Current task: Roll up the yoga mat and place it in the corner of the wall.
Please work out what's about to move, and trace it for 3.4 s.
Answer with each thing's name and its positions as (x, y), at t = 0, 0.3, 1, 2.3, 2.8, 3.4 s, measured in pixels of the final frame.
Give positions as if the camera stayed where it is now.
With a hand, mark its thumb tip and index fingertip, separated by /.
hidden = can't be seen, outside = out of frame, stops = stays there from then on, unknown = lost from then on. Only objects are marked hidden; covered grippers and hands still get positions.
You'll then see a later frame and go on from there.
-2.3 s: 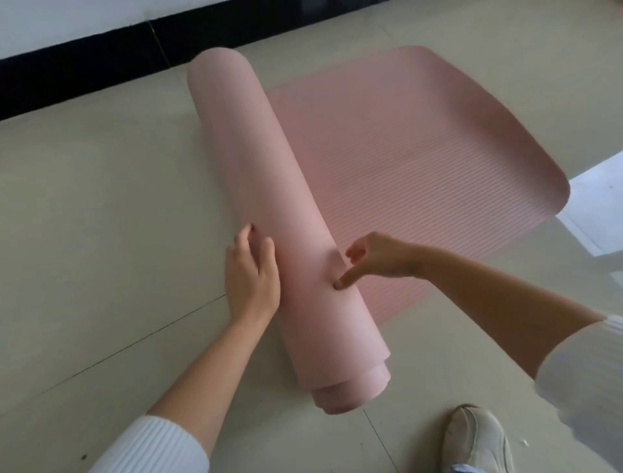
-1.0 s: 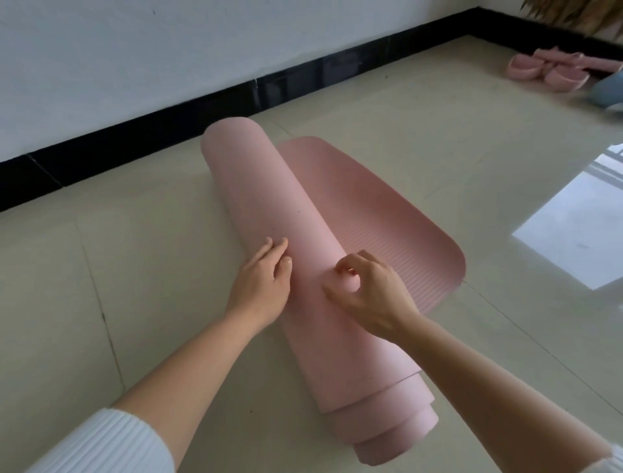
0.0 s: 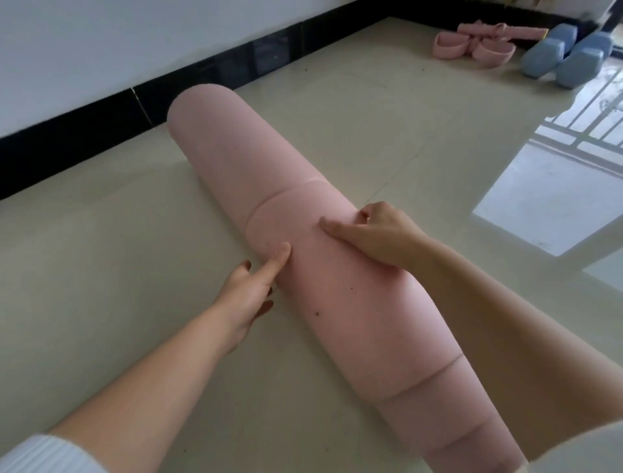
pink yoga mat: (321, 254) (334, 247) outside hidden hidden hidden
left hand: (286, 242)/(259, 256) (298, 239)/(313, 259) (28, 439)/outside unknown
right hand: (320, 218)/(352, 235) (348, 199)/(360, 216) (220, 471)/(221, 460) unknown

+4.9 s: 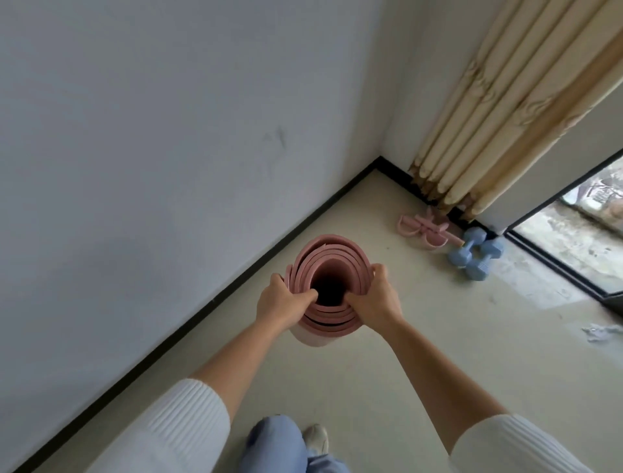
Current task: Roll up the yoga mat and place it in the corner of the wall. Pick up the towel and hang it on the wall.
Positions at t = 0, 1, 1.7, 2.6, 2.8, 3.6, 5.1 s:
pink yoga mat: (328, 291) (413, 153) (418, 146) (407, 144) stops
left hand: (319, 290)/(293, 284) (436, 97)/(425, 97) (436, 94)/(426, 92) (380, 139)/(363, 135) (356, 218)/(328, 216) outside unknown
right hand: (345, 293)/(365, 268) (449, 101)/(461, 98) (442, 103)/(454, 96) (395, 133)/(385, 119) (372, 201)/(352, 181) outside unknown

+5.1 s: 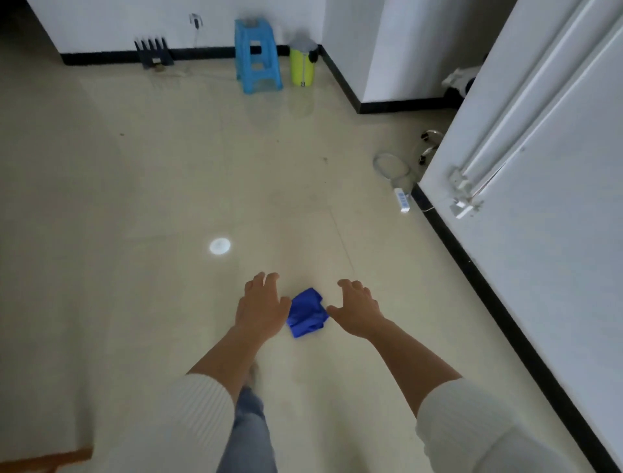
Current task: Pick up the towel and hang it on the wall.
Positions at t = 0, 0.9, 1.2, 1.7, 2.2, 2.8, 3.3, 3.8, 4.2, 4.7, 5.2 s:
blue towel: (307, 312) (307, 312) (307, 312) (307, 306) (335, 267) (369, 270) outside hidden hidden hidden hidden
left hand: (282, 294)/(274, 270) (290, 295)/(290, 290) (311, 309)/(313, 306) (312, 305)/(304, 304) (334, 249)/(329, 254) (438, 232)/(442, 233) unknown
right hand: (331, 307)/(339, 286) (309, 316)/(318, 311) (322, 315)/(324, 309) (324, 307)/(322, 307) (352, 259)/(348, 257) (467, 278)/(461, 288) unknown

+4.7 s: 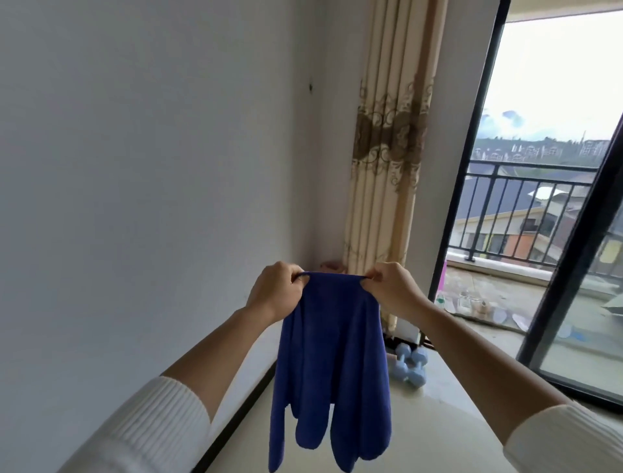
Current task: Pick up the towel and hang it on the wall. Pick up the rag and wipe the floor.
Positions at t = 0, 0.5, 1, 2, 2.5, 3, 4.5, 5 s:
blue towel: (332, 366) (334, 231) (326, 171) (314, 127) (314, 133) (324, 135) hidden hidden
left hand: (304, 272)/(302, 292) (320, 173)/(319, 179) (319, 131)/(320, 130) (309, 88)/(310, 88) (310, 97)/(308, 97) (305, 113)/(302, 105) unknown
right hand: (367, 279)/(363, 283) (357, 180)/(354, 183) (343, 135)/(339, 136) (326, 94)/(321, 88) (317, 101)/(314, 100) (316, 102)/(314, 98) outside unknown

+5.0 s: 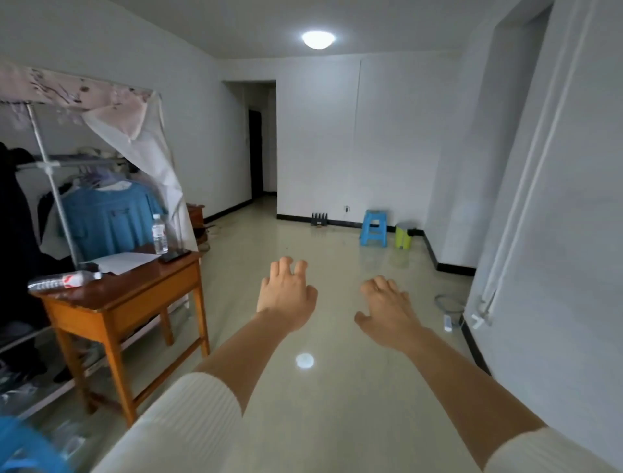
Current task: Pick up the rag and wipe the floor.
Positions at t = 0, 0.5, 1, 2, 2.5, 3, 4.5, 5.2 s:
left hand: (309, 283)/(304, 263) (280, 217)/(280, 208) (291, 197)/(290, 191) (320, 171)/(320, 168) (339, 172)/(337, 169) (354, 172)/(352, 169) (371, 208)/(367, 208) (366, 200)/(362, 199)
right hand: (357, 307)/(363, 289) (310, 233)/(316, 224) (312, 202)/(316, 197) (331, 178)/(335, 175) (349, 174)/(352, 172) (362, 174)/(364, 172) (372, 208)/(375, 207) (370, 197)/(371, 197)

